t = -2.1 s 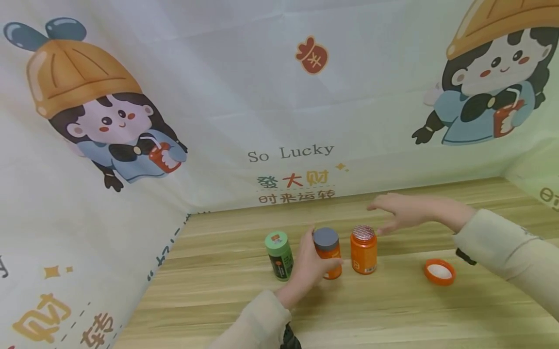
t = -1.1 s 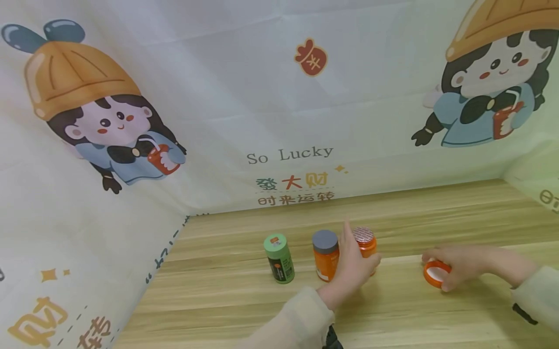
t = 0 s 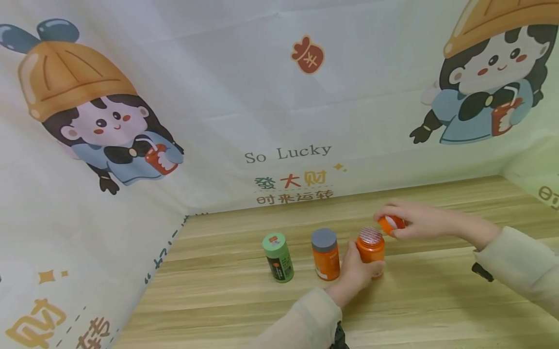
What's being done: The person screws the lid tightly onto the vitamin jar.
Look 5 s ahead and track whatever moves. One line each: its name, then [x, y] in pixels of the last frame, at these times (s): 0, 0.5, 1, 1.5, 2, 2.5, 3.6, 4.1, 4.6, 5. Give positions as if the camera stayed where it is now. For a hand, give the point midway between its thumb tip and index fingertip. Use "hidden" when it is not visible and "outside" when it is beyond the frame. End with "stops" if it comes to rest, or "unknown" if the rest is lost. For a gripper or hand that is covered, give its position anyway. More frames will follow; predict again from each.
orange screw lid: [391, 225] [373, 215] [366, 230] [370, 235] [370, 236] [367, 232] [372, 234] stops
right hand: [367, 224] [354, 217] [352, 234] [351, 239] [351, 238] [350, 236] [358, 227] [358, 234] [365, 234] [365, 226]

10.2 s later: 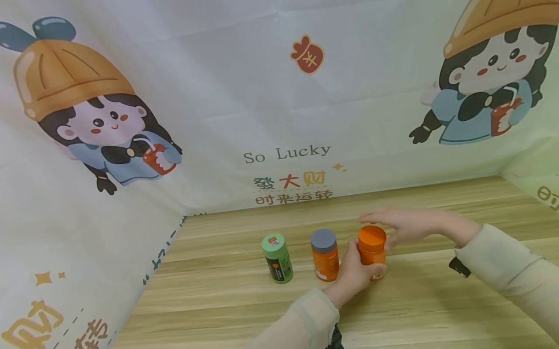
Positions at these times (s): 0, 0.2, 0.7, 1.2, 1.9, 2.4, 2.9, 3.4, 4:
right hand: [357, 229] [361, 232] [358, 235] [360, 237] [362, 231] [362, 237] [364, 240] [360, 229] [358, 233]

